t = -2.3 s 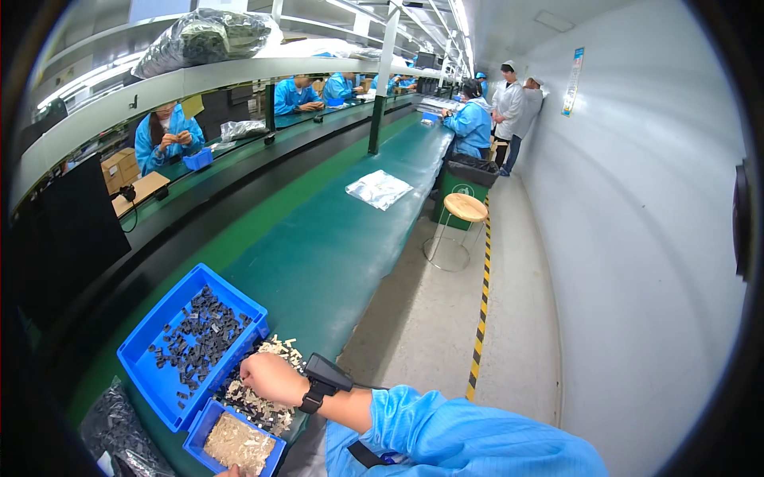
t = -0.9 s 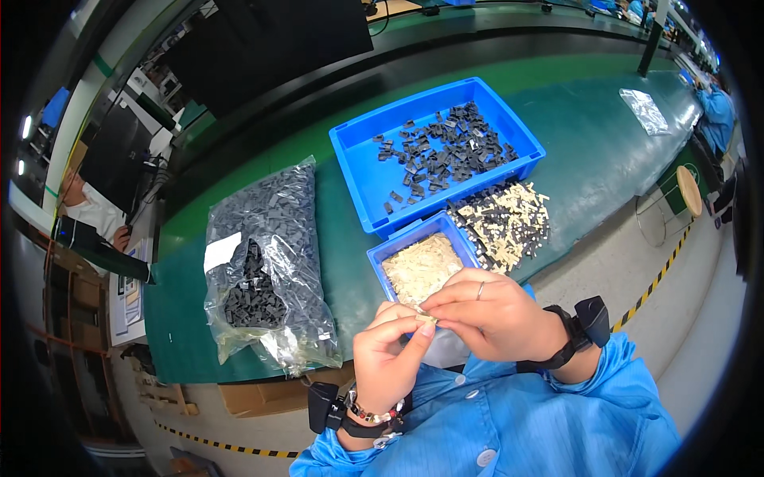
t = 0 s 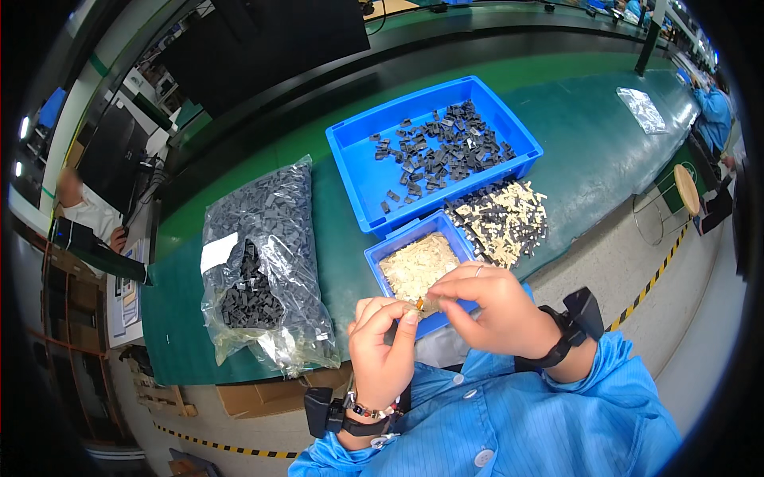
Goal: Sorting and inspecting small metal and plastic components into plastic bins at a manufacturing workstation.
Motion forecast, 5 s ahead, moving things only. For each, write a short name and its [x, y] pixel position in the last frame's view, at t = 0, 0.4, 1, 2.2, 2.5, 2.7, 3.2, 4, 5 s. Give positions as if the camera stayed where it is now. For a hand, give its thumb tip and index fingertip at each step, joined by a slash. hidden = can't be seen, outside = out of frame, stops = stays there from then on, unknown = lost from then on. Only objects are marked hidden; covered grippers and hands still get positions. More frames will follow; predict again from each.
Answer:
small black component with amber film: [419, 304] [425, 308] [427, 306] hidden hidden hidden [557, 184] [556, 190] [564, 198]
left hand: [414, 312]/[411, 315] [424, 315]/[420, 314] [424, 318]/[425, 314] [413, 322]/[415, 311] [396, 308]/[395, 299] [386, 311]/[375, 301] [379, 254]/[392, 247] [355, 204]/[354, 203] [391, 291]/[401, 284]
right hand: [442, 305]/[437, 295] [435, 316]/[430, 311] [437, 316]/[435, 315] [433, 328]/[433, 321] [448, 317]/[450, 306] [490, 274]/[484, 268] [558, 189]/[556, 190] [559, 198]/[559, 200] [564, 210]/[560, 209]

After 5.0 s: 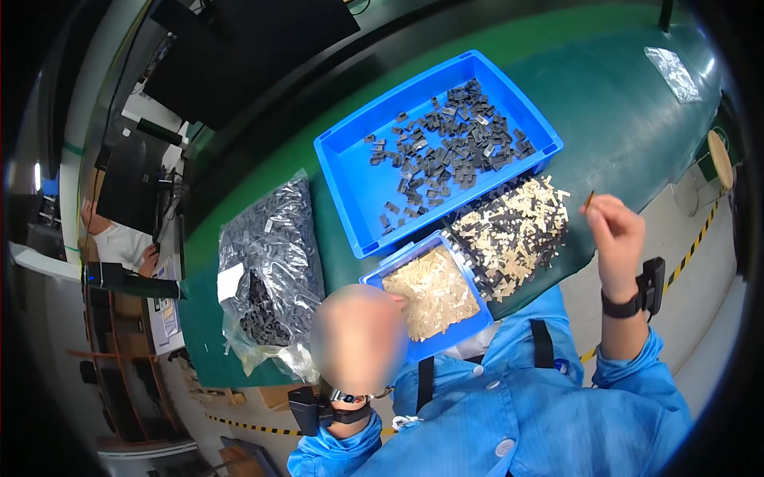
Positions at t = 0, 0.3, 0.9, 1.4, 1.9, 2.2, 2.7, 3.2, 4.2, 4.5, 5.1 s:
small black component with amber film: [589, 200] [469, 347] [418, 364] [419, 369] [452, 372] [503, 310] [498, 303] hidden hidden hidden hidden
left hand: [392, 312]/[401, 306] [445, 361]/[456, 347] [418, 365]/[415, 361] [416, 368]/[413, 367] [416, 373]/[414, 366] [397, 342]/[384, 352] [401, 341]/[389, 350] [401, 341]/[389, 346] stops
right hand: [588, 216]/[584, 214] [483, 341]/[484, 338] [440, 374]/[424, 368] [433, 375]/[421, 367] [461, 373]/[461, 369] [503, 314]/[507, 315] [494, 312]/[506, 311] [547, 256]/[552, 243] [560, 201]/[563, 200] stops

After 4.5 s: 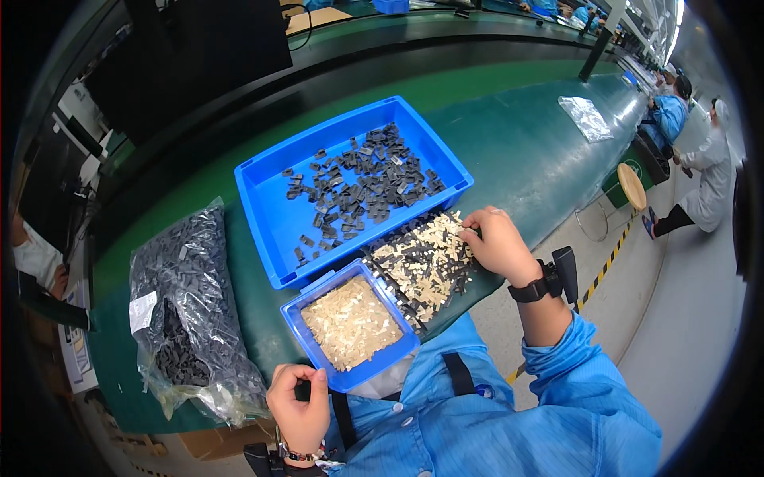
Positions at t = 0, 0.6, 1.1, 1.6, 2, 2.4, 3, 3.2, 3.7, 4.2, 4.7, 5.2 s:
small black component with amber film: hidden [461, 232] [456, 236] [363, 367] [358, 365] [350, 364] [348, 365] [353, 366] stops
left hand: [321, 372]/[311, 378] [320, 373]/[313, 378] [319, 373]/[311, 368] [364, 377]/[360, 373] [356, 372]/[353, 373] [342, 369]/[340, 368] [348, 374]/[342, 368] [351, 375]/[346, 365] [350, 373]/[349, 368] [349, 373]/[345, 367] [347, 374]/[342, 372] [349, 374]/[347, 373]
right hand: [467, 232]/[469, 232] [467, 232]/[469, 230] [461, 256]/[451, 247] [378, 373]/[370, 367] [377, 371]/[364, 366] [377, 352]/[368, 345] [368, 375]/[362, 371] stops

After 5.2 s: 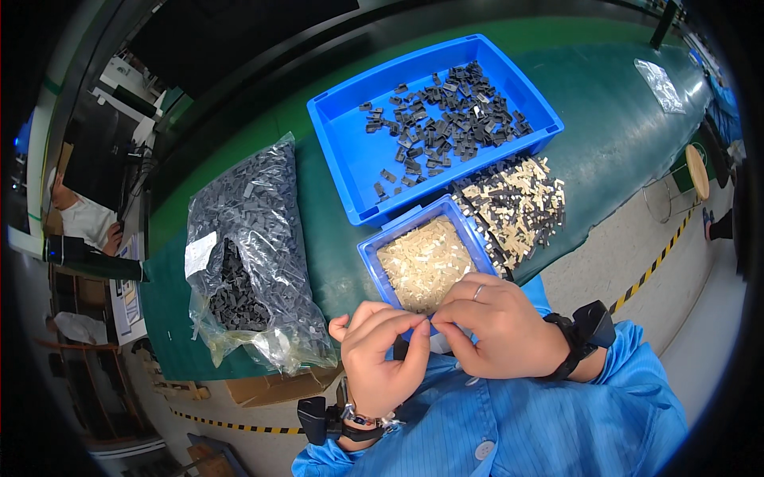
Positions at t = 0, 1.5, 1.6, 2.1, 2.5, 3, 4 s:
small black component with amber film: [429, 318] [437, 342] [436, 339] [456, 331] [515, 298] [501, 296] hidden
left hand: [422, 324]/[421, 323] [424, 339]/[425, 341] [425, 342]/[427, 344] [435, 339]/[429, 342] [395, 309]/[371, 292] [397, 307]/[366, 279] [392, 309]/[364, 277]
right hand: [447, 328]/[440, 323] [464, 345]/[454, 332] [464, 341]/[456, 331] [464, 336]/[468, 328] [511, 304]/[518, 297] [498, 305]/[507, 297] [561, 224]/[560, 207]

